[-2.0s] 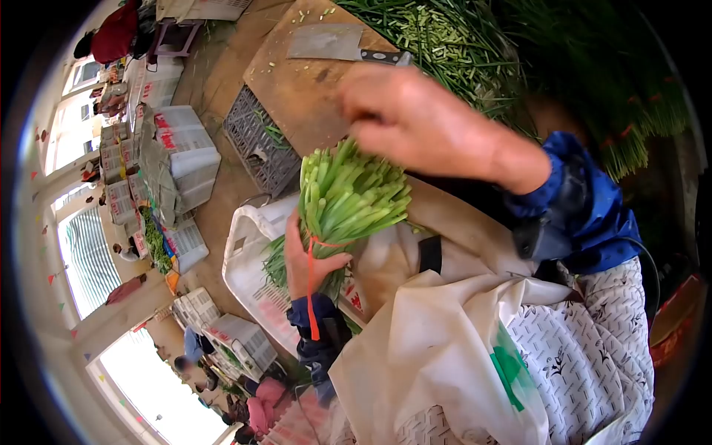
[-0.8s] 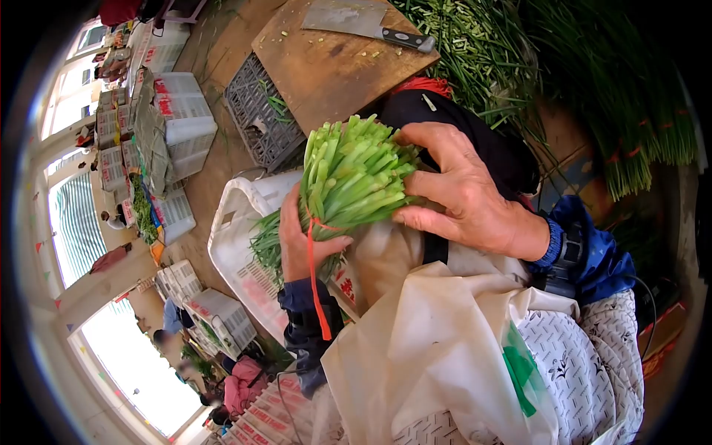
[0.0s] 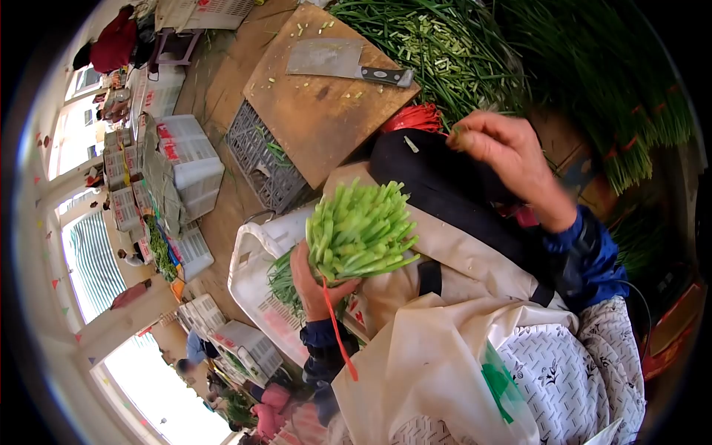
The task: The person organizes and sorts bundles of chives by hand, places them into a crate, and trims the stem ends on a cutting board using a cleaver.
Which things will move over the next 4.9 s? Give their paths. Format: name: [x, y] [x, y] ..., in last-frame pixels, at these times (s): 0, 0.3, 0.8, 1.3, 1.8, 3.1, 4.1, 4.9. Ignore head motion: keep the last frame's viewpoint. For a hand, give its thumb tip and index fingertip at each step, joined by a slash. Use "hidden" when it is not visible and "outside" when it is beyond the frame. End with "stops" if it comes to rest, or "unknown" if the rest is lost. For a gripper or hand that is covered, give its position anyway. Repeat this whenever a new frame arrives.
chive bundle tied with red band: [343, 245] [347, 252] [336, 256] [349, 244] [331, 253] [340, 241] [343, 240] [335, 242]
left hand: [357, 275]/[310, 240] [355, 268]/[310, 244] [361, 269]/[310, 241] [364, 269]/[312, 238] [364, 271]/[309, 243] [365, 264]/[333, 224] [362, 262]/[317, 221] [363, 258]/[321, 218]
right hand: [460, 143]/[460, 148] [451, 151]/[441, 134] [366, 237]/[350, 232] [431, 130]/[425, 116] [369, 262]/[364, 249] [420, 203]/[404, 191] [416, 127]/[425, 125] [382, 240]/[376, 228]

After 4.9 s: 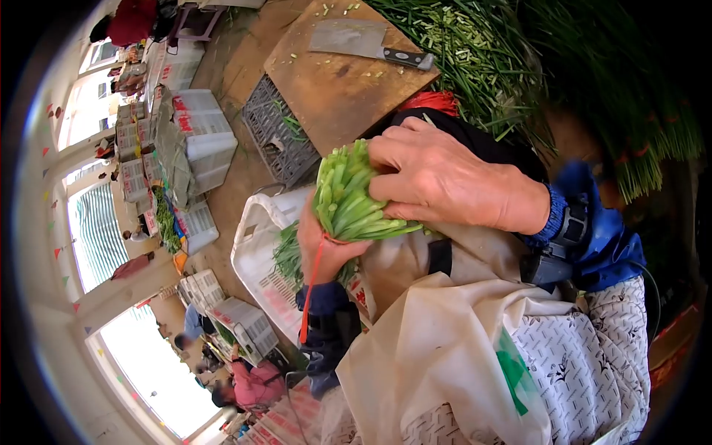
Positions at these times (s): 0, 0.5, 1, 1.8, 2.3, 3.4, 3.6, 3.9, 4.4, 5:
chive bundle tied with red band: [345, 211] [350, 205] [349, 203] [362, 207] [326, 232] [236, 326] [237, 319] [253, 313] [196, 247] [415, 133]
left hand: [372, 231]/[333, 186] [367, 236]/[329, 187] [381, 226]/[315, 164] [399, 231]/[308, 176] [353, 257]/[297, 188] [213, 325]/[190, 283] [200, 328]/[183, 280] [231, 297]/[189, 278] [174, 330]/[167, 313] [337, 346]/[326, 302]
right hand: [394, 207]/[389, 194] [416, 93]/[431, 108] [403, 200]/[398, 186] [459, 98]/[473, 102] [345, 185]/[334, 152] [306, 320]/[274, 252] [273, 341]/[243, 287] [264, 332]/[237, 278] [316, 194]/[304, 157] [445, 169]/[432, 146]

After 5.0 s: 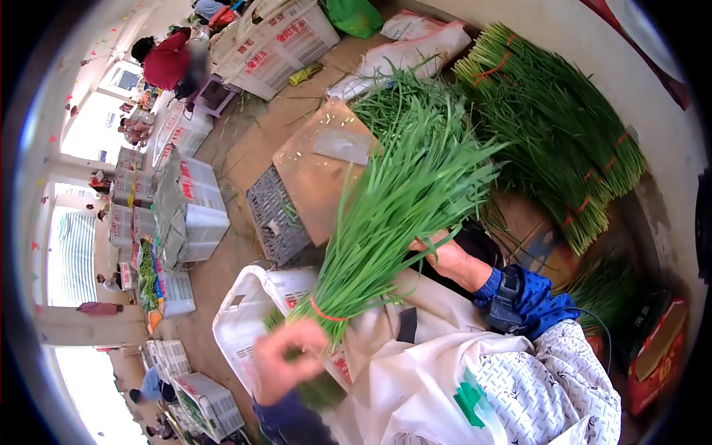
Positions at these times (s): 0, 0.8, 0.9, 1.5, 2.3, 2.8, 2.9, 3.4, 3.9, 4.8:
chive bundle tied with red band: [384, 217] [346, 238] [345, 234] [347, 220] [354, 259] [206, 377] [218, 394] [241, 373] [291, 360] [301, 396]
left hand: [324, 361]/[318, 324] [311, 231]/[295, 204] [310, 231]/[294, 206] [322, 229]/[299, 199] [291, 362]/[281, 355] [191, 392]/[153, 367] [196, 420]/[158, 398] [340, 400]/[338, 407] [311, 419]/[316, 419] [344, 403]/[325, 404]
right hand: [403, 239]/[395, 226] [390, 299]/[377, 264] [393, 300]/[376, 264] [381, 300]/[351, 260] [334, 313]/[279, 305] [179, 393]/[145, 359] [179, 401]/[151, 370] [235, 394]/[209, 405] [289, 386]/[275, 394] [313, 380]/[312, 383]

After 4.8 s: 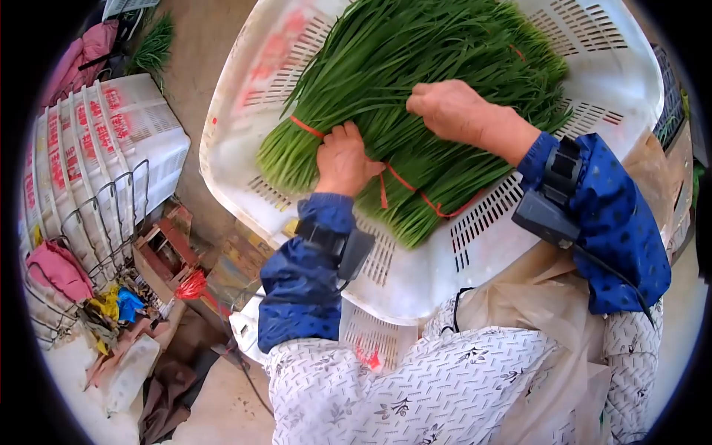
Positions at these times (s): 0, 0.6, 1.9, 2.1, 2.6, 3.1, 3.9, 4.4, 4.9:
chive bundle tied with red band: [339, 83] [339, 83] [350, 69] [349, 75] [366, 81] [352, 78] [353, 72] [347, 85] [341, 78]
left hand: [374, 167]/[345, 128] [354, 172]/[341, 134] [325, 125]/[325, 94] [334, 121]/[316, 84] [341, 148]/[319, 101] [330, 129]/[309, 107] [353, 133]/[334, 102] [351, 120]/[327, 104] [353, 102]/[327, 94]
right hand: [429, 113]/[419, 111] [451, 88]/[443, 85] [462, 112]/[455, 106] [452, 114]/[445, 109] [456, 127]/[450, 122] [375, 162]/[368, 155] [356, 133]/[328, 127] [408, 38]/[381, 28] [401, 72]/[392, 68]

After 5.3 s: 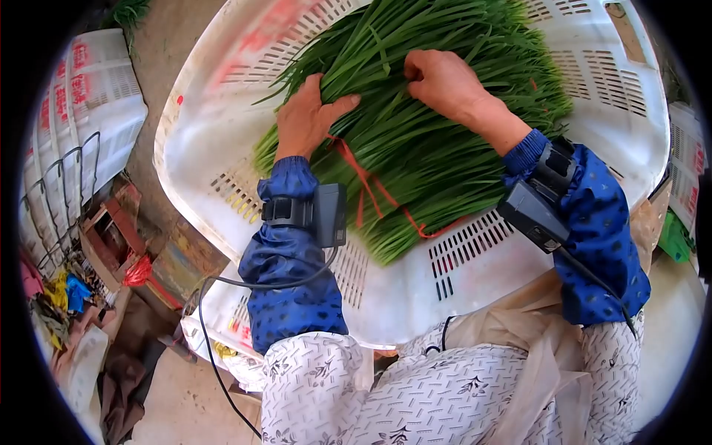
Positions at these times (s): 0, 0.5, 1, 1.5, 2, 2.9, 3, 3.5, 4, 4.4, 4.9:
chive bundle tied with red band: [339, 69] [344, 74] [342, 74] [341, 76] [336, 76] [368, 69] [365, 68] [360, 64] [359, 61] [360, 69] [346, 70]
left hand: [357, 98]/[326, 83] [361, 117]/[325, 68] [358, 114]/[325, 69] [359, 114]/[328, 72] [359, 114]/[326, 69] [358, 113]/[332, 70] [358, 114]/[328, 70] [360, 115]/[331, 70] [366, 103]/[334, 70] [355, 113]/[332, 73] [361, 112]/[331, 77]
right hand: [410, 84]/[410, 77] [414, 87]/[416, 78] [387, 90]/[391, 85] [378, 121]/[371, 110] [366, 114]/[366, 109] [338, 234]/[336, 232] [330, 283]/[330, 280] [460, 37]/[440, 37] [438, 93]/[432, 86] [385, 133]/[378, 127] [384, 132]/[381, 131]

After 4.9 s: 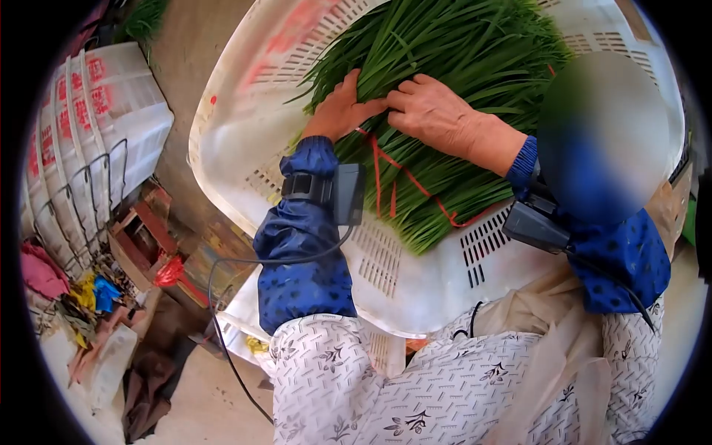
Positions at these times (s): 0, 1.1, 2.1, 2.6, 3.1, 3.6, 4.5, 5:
chive bundle tied with red band: [369, 67] [366, 67] [392, 70] [392, 70] [392, 70] [392, 70] hidden hidden
left hand: [387, 106]/[355, 74] [387, 103]/[353, 72] [403, 129]/[365, 78] [395, 112]/[366, 82] [382, 98]/[350, 86] [396, 73]/[385, 52] [411, 38]/[383, 3] [490, 86]/[486, 40]

